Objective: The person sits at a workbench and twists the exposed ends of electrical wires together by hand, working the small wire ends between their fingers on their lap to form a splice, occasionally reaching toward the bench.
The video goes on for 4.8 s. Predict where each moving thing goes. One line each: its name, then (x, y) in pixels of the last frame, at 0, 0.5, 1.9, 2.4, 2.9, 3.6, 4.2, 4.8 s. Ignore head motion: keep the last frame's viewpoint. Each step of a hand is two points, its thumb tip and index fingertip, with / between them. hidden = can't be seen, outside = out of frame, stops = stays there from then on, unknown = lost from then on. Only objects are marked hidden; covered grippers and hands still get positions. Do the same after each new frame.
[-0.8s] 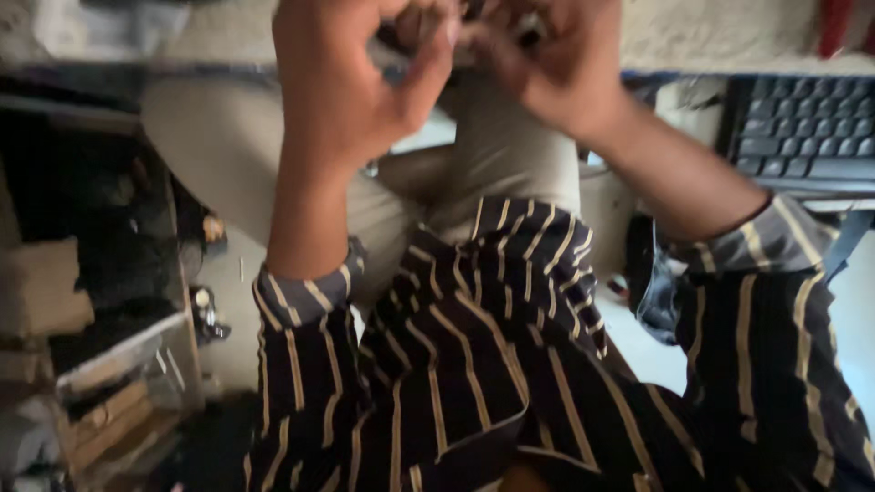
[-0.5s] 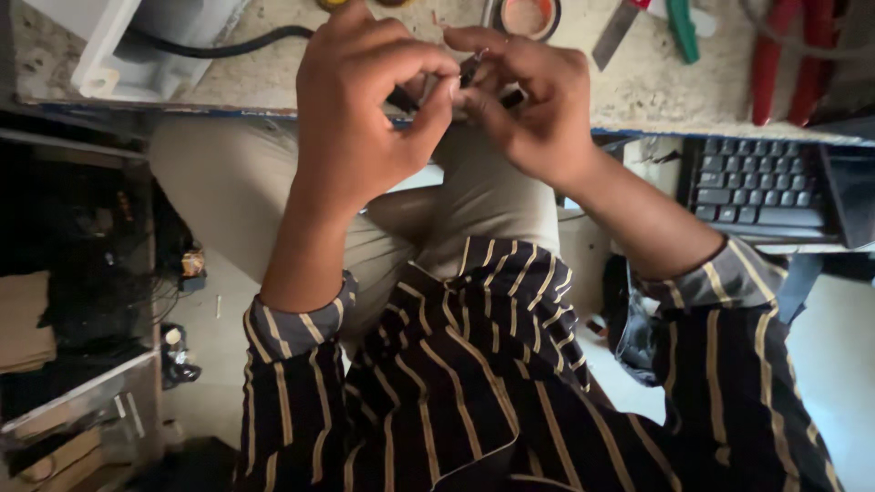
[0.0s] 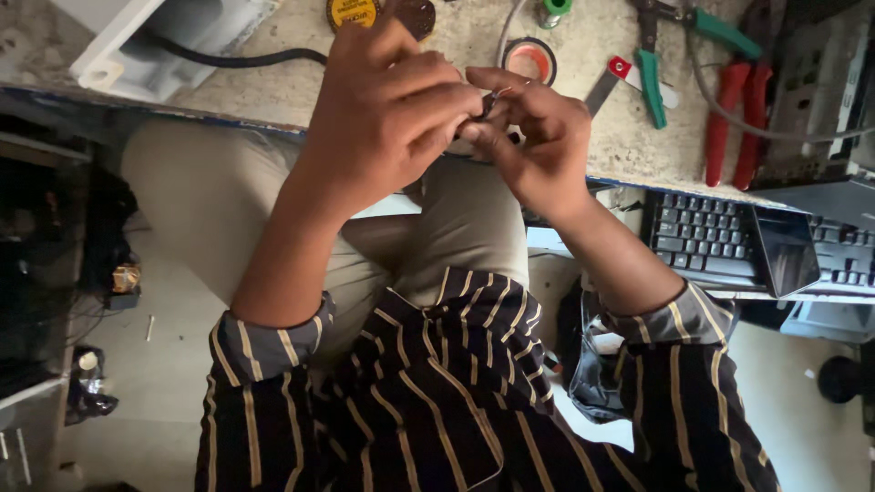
left hand: (454, 118)/(463, 108) (464, 88)/(446, 91) (452, 130)/(427, 130) (455, 117)/(443, 115) (439, 109)/(454, 111) (450, 82)/(446, 91) (459, 110)/(443, 111) (430, 115)/(441, 98)

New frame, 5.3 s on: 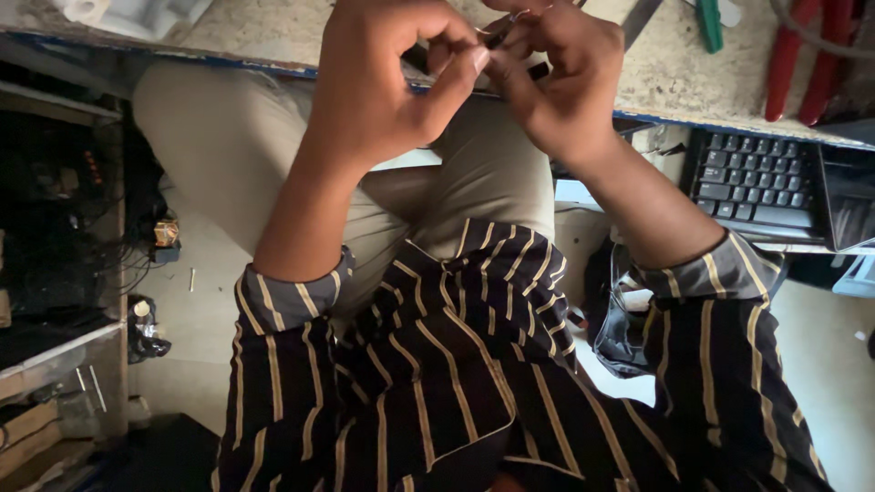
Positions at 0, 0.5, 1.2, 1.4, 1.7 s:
left hand: (475, 51)/(463, 60) (486, 31)/(464, 38) (474, 35)/(479, 31) (455, 52)/(482, 33) (473, 38)/(472, 38)
right hand: (493, 51)/(499, 10) (492, 49)/(516, 26) (488, 51)/(512, 41) stops

